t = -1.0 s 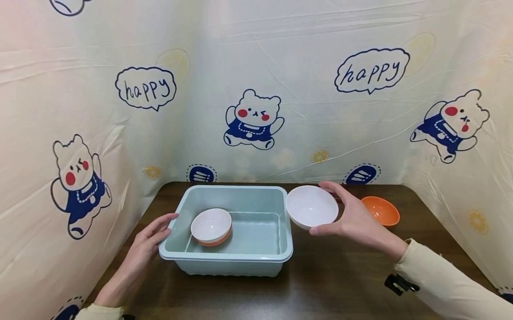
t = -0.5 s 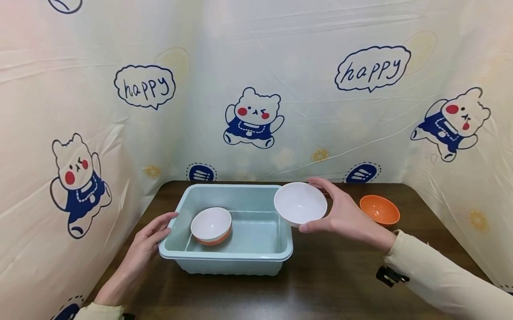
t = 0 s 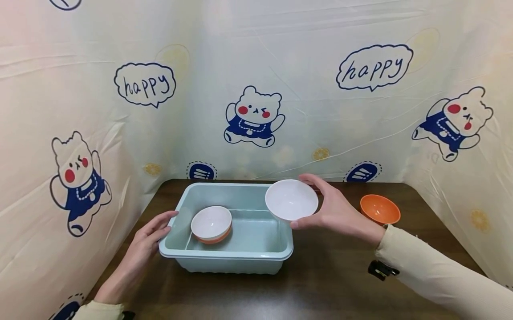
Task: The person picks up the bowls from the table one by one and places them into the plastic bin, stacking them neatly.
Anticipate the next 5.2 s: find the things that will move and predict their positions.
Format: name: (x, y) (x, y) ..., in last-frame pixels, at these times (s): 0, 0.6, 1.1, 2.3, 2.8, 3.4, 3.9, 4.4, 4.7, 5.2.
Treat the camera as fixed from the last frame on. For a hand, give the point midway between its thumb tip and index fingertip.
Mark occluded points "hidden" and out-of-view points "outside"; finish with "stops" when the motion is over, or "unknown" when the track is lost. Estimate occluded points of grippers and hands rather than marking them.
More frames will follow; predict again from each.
white bowl: (291, 201) (281, 199) (267, 198) (234, 195) (223, 193) (212, 195) (206, 194) (206, 197) (204, 201) (205, 204)
right hand: (287, 199) (277, 197) (263, 196) (228, 192) (220, 189) (208, 191) (201, 191) (202, 194) (199, 197) (200, 200)

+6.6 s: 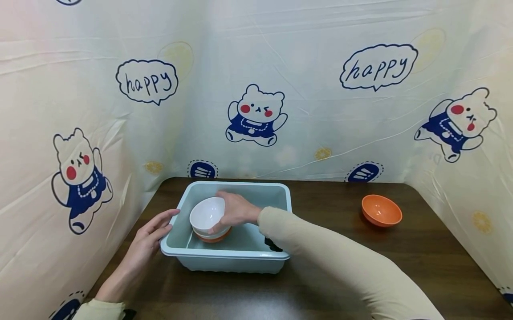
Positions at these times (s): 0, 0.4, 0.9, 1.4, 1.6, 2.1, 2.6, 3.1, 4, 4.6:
right hand: (203, 213) (203, 215) (202, 219) (204, 219) (204, 220) (205, 223) (207, 216) (207, 209) (224, 224) (241, 227)

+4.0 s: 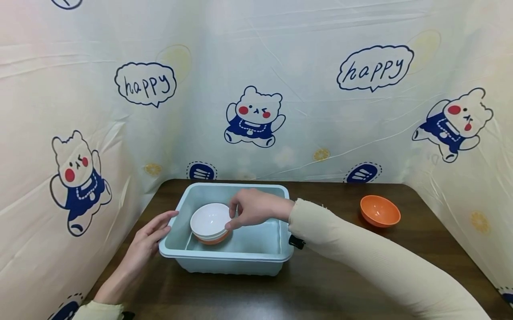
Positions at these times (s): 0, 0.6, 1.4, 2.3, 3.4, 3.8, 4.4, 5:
right hand: (222, 225) (239, 227) (279, 235) (302, 244) (321, 238) (332, 233) (350, 223) (367, 213)

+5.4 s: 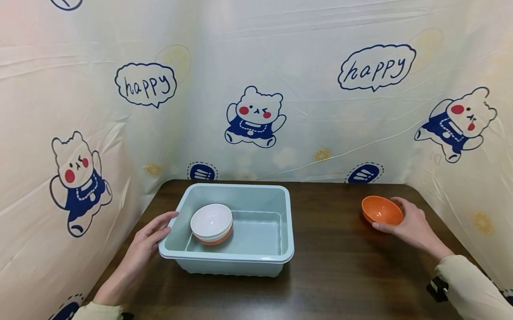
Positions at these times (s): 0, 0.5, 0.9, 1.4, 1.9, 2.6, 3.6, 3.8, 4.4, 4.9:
orange bowl: (382, 212) (382, 211) (381, 212) (381, 212) (382, 212) (382, 212) (380, 211) (378, 210) (375, 210) (367, 209)
right hand: (376, 211) (377, 211) (376, 210) (376, 210) (377, 211) (378, 210) (374, 208) (373, 208) (369, 208) (362, 206)

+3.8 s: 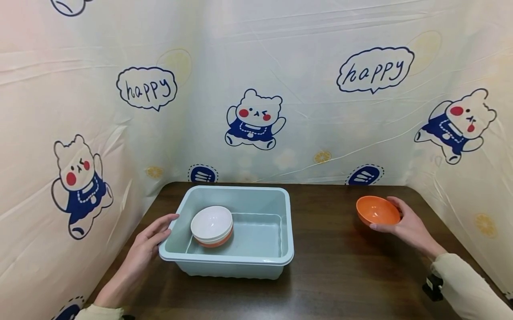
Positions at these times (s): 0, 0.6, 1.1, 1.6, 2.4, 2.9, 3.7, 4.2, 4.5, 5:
orange bowl: (378, 212) (375, 211) (367, 210) (356, 209) (336, 208) (318, 207) (288, 203) (271, 202) (263, 200) (254, 200)
right hand: (373, 210) (370, 210) (362, 208) (352, 207) (329, 206) (312, 205) (281, 203) (264, 202) (257, 200) (247, 199)

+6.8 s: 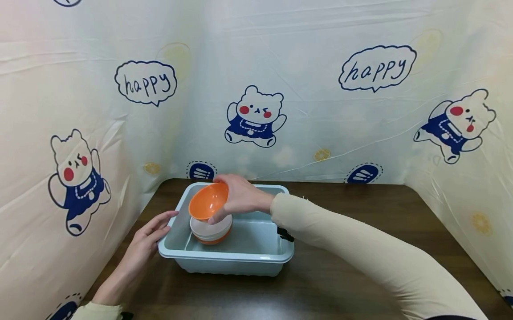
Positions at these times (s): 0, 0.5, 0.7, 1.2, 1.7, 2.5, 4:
orange bowl: (208, 202) (207, 204) (207, 204) (207, 210) (206, 215) (207, 217) (210, 217)
right hand: (203, 199) (202, 201) (202, 203) (201, 208) (201, 213) (202, 216) (201, 202)

